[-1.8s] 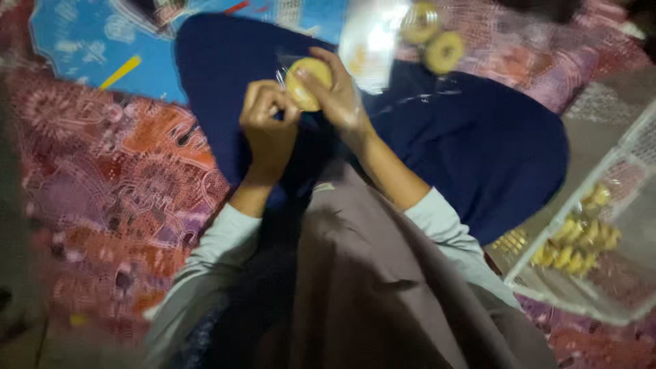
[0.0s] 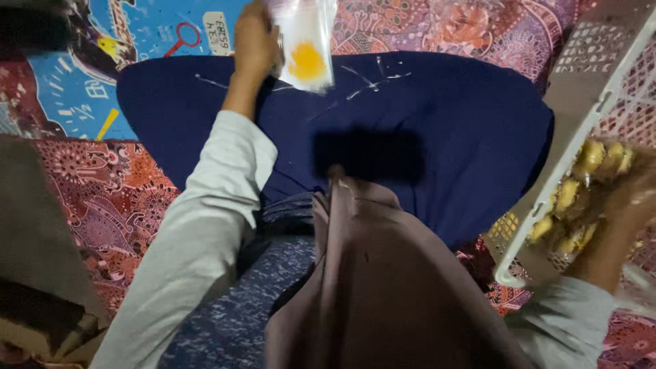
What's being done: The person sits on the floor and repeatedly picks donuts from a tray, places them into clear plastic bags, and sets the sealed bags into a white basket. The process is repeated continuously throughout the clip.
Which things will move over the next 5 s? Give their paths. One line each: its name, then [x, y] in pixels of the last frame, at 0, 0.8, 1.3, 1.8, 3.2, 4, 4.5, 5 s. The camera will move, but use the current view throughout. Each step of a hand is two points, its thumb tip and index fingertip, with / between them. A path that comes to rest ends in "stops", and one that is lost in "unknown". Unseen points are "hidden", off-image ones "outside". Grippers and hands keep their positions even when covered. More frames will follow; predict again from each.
clear plastic bag with yellow logo: [304, 51] [285, 19] outside outside [136, 129] [179, 99] [200, 84] [261, 49]
chocolate sprinkle donut: hidden hidden hidden hidden [141, 137] [185, 115] [200, 84] [261, 49]
left hand: [277, 27]/[268, 14] outside outside outside [125, 106]/[128, 93] [127, 102]/[151, 91] [177, 93]/[181, 102] [294, 5]/outside
right hand: [613, 152]/[652, 160] outside outside outside [119, 124]/[75, 107] [187, 85]/[184, 84] [239, 65]/[241, 65] outside

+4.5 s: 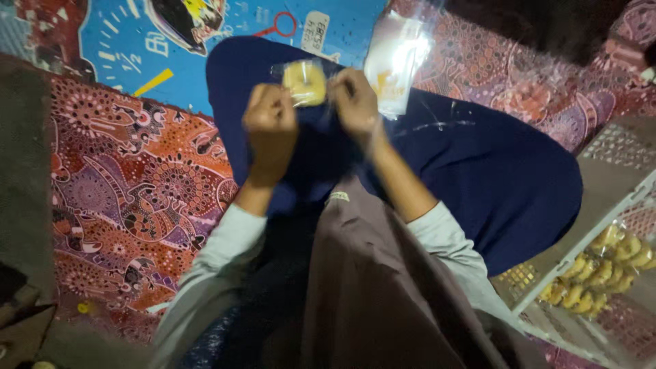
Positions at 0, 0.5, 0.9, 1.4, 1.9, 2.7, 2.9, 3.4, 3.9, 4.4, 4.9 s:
clear plastic bag with yellow logo: [304, 82] [366, 69] [411, 60] [461, 50] stops
chocolate sprinkle donut: [304, 82] [366, 69] [411, 60] [461, 50] stops
clear plastic bag with yellow logo: hidden [405, 46] [429, 35] outside outside outside outside outside [281, 87] [285, 88] [290, 85]
chocolate sprinkle donut: hidden hidden hidden hidden outside outside outside outside [280, 100] [285, 97] [290, 99]
left hand: [293, 87]/[293, 97] [393, 35]/[401, 25] outside outside outside outside outside [426, 22]/outside [256, 62]/[262, 55] [258, 71]/[264, 64] [242, 68]/[268, 62]
right hand: [339, 74]/[338, 75] [468, 23]/[491, 9] [460, 12]/outside outside outside outside outside outside [284, 73]/[288, 63] [292, 34]/[284, 7] [306, 72]/[291, 63]

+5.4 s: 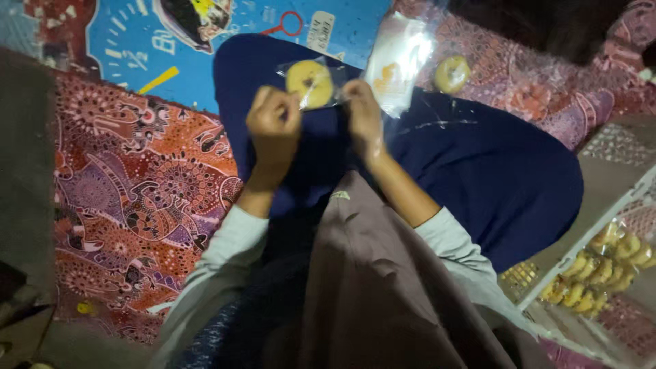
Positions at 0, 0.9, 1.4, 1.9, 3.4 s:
clear plastic bag with yellow logo: hidden [417, 53] outside outside [278, 103]
left hand: [300, 91]/[294, 104] [414, 3]/outside outside outside [259, 94]/[263, 84]
right hand: [349, 84]/[349, 79] [442, 20]/outside outside unknown

